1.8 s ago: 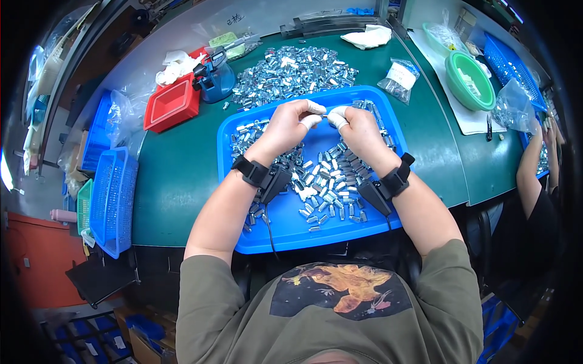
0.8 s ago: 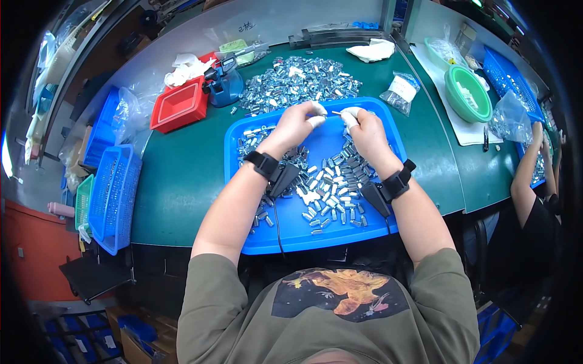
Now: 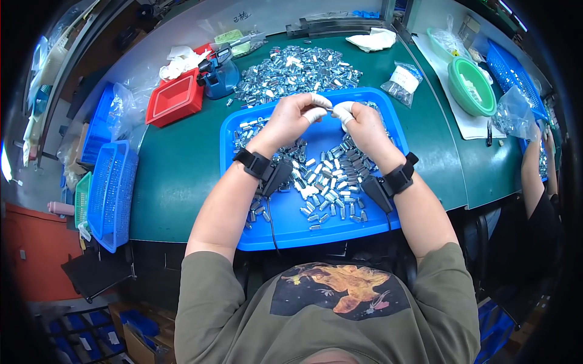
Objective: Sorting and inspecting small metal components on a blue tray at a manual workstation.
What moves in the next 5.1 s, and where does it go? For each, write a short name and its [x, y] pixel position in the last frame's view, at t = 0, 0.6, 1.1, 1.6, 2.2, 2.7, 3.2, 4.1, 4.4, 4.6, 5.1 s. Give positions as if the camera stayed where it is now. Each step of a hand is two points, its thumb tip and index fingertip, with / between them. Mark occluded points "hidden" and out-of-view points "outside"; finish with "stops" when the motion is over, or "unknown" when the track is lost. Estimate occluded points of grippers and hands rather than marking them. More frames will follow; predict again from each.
small silver metal sleeve: hidden hidden hidden hidden hidden [318, 139] [329, 106] hidden hidden hidden hidden
small silver metal sleeve: hidden hidden hidden hidden hidden hidden hidden [300, 125] [312, 116] [322, 112] [326, 120]
left hand: [322, 110]/[326, 105] [290, 123]/[284, 114] [316, 119]/[312, 113] [325, 102]/[330, 103] [330, 104]/[331, 101] [315, 128]/[310, 119] [324, 101]/[328, 99] [280, 83]/[273, 77] [311, 121]/[307, 114] [327, 117]/[327, 111] [327, 124]/[330, 115]
right hand: [337, 111]/[336, 114] [338, 107]/[339, 108] [341, 109]/[341, 107] [343, 109]/[340, 106] [345, 111]/[341, 111] [345, 108]/[343, 104] [343, 109]/[342, 108] [345, 103]/[341, 108] [343, 109]/[341, 110] [340, 112]/[339, 112] [340, 120]/[338, 121]

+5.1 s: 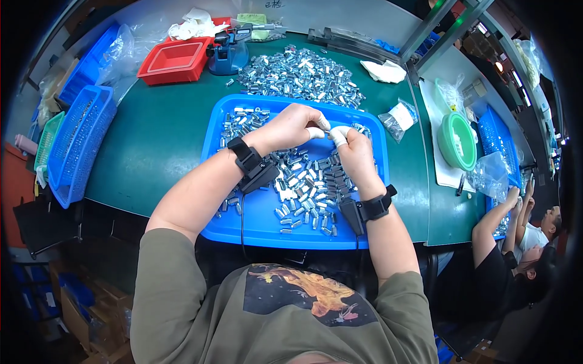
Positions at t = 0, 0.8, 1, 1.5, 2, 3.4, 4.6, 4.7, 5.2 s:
thin metal gauge pin: [329, 133] [338, 121] [335, 121] [328, 124] [328, 128] [328, 125] [325, 122] [325, 123] [327, 127]
small silver metal sleeve: hidden [309, 161] [313, 149] [321, 121] [326, 126] hidden hidden hidden hidden
left hand: [322, 135]/[327, 128] [307, 158]/[307, 153] [309, 151]/[309, 144] [316, 124]/[318, 121] [321, 127]/[327, 122] [326, 122]/[326, 117] [317, 125]/[321, 120] [320, 125]/[326, 121] [320, 128]/[326, 122]
right hand: [334, 135]/[331, 135] [345, 122]/[343, 122] [341, 125]/[340, 123] [336, 127]/[335, 126] [334, 128]/[331, 130] [334, 128]/[332, 127] [334, 126]/[333, 122] [333, 127]/[332, 123] [332, 128]/[328, 130]

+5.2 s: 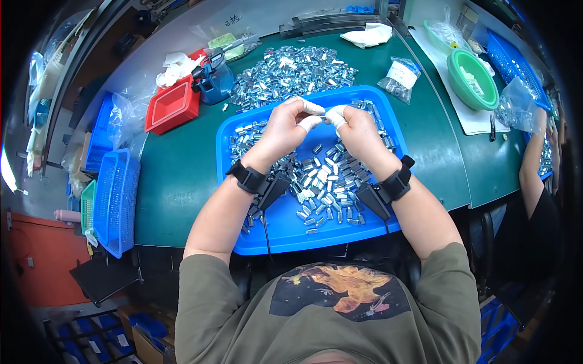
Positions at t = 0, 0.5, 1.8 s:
left hand: [317, 119]/[322, 112] [314, 110]/[318, 103] [308, 120]/[304, 111]

